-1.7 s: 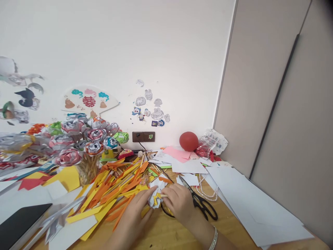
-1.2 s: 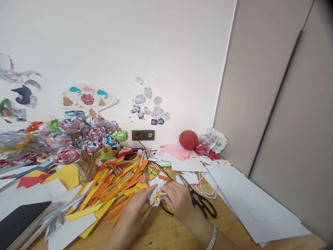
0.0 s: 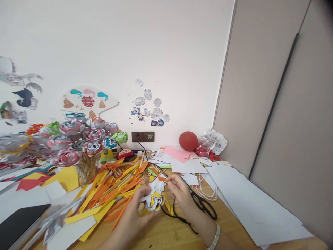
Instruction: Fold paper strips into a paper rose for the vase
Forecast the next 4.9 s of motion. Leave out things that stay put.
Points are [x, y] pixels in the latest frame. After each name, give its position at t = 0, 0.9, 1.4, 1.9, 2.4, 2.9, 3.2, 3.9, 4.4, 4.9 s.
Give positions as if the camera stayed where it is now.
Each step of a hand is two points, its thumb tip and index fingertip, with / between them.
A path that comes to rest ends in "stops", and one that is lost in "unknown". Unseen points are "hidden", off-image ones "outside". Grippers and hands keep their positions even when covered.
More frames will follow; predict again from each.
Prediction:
yellow and white paper rose: [154, 200] [156, 206] [155, 208] [157, 207] [157, 208] [158, 208] [158, 204] [155, 201] [155, 200] [155, 197]
thin wooden stick: [168, 181] [167, 195] hidden hidden hidden hidden [167, 183] [164, 195] [165, 192] [166, 185]
left hand: [154, 208]/[152, 192] [151, 215]/[159, 195] [152, 218]/[159, 198] [153, 217]/[160, 197] [155, 218]/[161, 198] [156, 217]/[161, 198] [158, 215]/[159, 197] [153, 213]/[156, 193] [152, 211]/[156, 193] [156, 206]/[152, 194]
right hand: [168, 181]/[167, 184] [161, 196]/[163, 198] [162, 199]/[163, 201] [162, 198]/[162, 198] [161, 199]/[163, 198] [161, 198]/[162, 198] [167, 187]/[163, 183] [160, 199]/[161, 198] [162, 195]/[164, 197] [165, 188]/[165, 188]

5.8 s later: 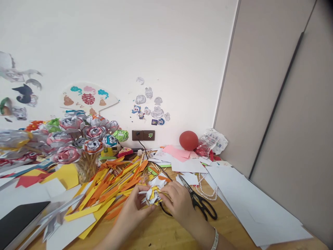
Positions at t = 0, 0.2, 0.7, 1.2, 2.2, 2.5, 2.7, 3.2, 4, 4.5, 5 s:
thin wooden stick: [164, 192] [165, 193] [165, 189] [168, 181] [164, 194] [163, 195] [162, 195] [159, 197] [166, 189] [165, 194] [166, 193]
left hand: [157, 204]/[149, 193] [155, 204]/[150, 193] [155, 204]/[149, 193] [154, 199]/[147, 191] [154, 196]/[150, 188] [153, 195]/[153, 188] [151, 195]/[152, 192] [151, 195]/[151, 183] [155, 200]/[149, 187] [155, 203]/[150, 182] [154, 210]/[156, 188]
right hand: [160, 194]/[160, 195] [162, 193]/[162, 197] [159, 189]/[165, 192] [165, 181]/[167, 185] [161, 195]/[159, 197] [162, 195]/[160, 199] [162, 200]/[157, 201] [160, 198]/[156, 197] [165, 190]/[161, 191] [160, 193]/[161, 196] [159, 194]/[162, 197]

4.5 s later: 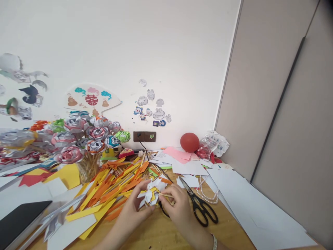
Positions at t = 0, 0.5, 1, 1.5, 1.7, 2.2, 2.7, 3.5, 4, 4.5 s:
yellow and white paper rose: [151, 196] [153, 200] [155, 200] [157, 203] [157, 203] [157, 200] [156, 196] [155, 197] [154, 195] [154, 198]
thin wooden stick: [166, 195] [167, 195] [166, 198] [168, 200] [169, 199] [168, 193] [169, 196] [164, 196] [166, 188] [168, 180]
left hand: [156, 205]/[151, 183] [155, 212]/[157, 190] [158, 209]/[156, 189] [159, 213]/[160, 191] [161, 214]/[161, 192] [159, 205]/[159, 199] [156, 201]/[157, 191] [158, 201]/[155, 192] [155, 199]/[155, 190] [156, 209]/[154, 189]
right hand: [161, 195]/[162, 198] [160, 195]/[163, 199] [160, 202]/[161, 200] [162, 203]/[163, 205] [162, 205]/[163, 204] [163, 194]/[163, 195] [163, 197]/[161, 198] [164, 196]/[159, 198] [162, 203]/[157, 199] [170, 184]/[164, 183]

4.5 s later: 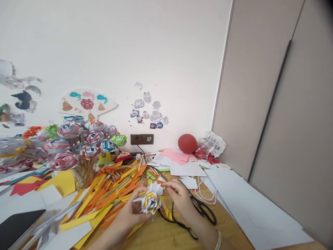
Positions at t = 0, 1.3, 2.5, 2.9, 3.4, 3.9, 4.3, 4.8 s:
yellow and white paper rose: [151, 202] [157, 218] [147, 193] [153, 193] [151, 204] [151, 199] [152, 220] [153, 220]
thin wooden stick: [165, 183] [166, 200] [159, 200] [165, 189] [167, 191] [165, 190] [162, 200] [161, 204]
right hand: [168, 187]/[161, 186] [157, 202]/[159, 202] [152, 204]/[153, 205] [162, 188]/[160, 198] [161, 188]/[159, 198] [159, 189]/[159, 191] [155, 202]/[155, 206] [152, 206]/[153, 207]

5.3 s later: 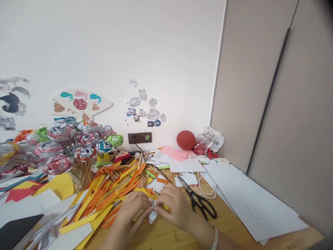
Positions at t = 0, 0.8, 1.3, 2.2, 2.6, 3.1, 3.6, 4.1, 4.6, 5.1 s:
yellow and white paper rose: [153, 213] [153, 229] [154, 229] [154, 200] [153, 202] [152, 208] [152, 211] [148, 209] [147, 208] [147, 206]
thin wooden stick: [161, 204] [161, 206] [162, 206] [166, 190] [164, 190] [163, 194] [161, 198] [158, 194] [158, 199] [158, 199]
right hand: [154, 207]/[156, 209] [153, 214]/[157, 212] [154, 216]/[157, 214] [160, 188]/[163, 192] [160, 191]/[157, 190] [154, 196]/[156, 196] [159, 199]/[153, 199] [160, 198]/[151, 193] [159, 200]/[150, 198] [159, 200]/[150, 198]

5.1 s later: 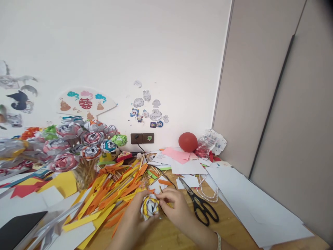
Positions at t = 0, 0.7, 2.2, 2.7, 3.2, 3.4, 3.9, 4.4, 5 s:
yellow and white paper rose: [150, 206] [149, 205] [153, 213] [152, 215] [153, 214] [153, 215] [153, 214] stops
thin wooden stick: [161, 200] [160, 200] [162, 201] hidden hidden hidden [163, 205] [162, 209] [160, 210]
right hand: [161, 201]/[153, 199] [158, 203]/[154, 201] [160, 202]/[158, 206] [161, 205]/[157, 207] [161, 204]/[157, 206] [161, 203]/[158, 204] [161, 202]/[160, 202] [161, 202]/[158, 207] [161, 207]/[152, 200]

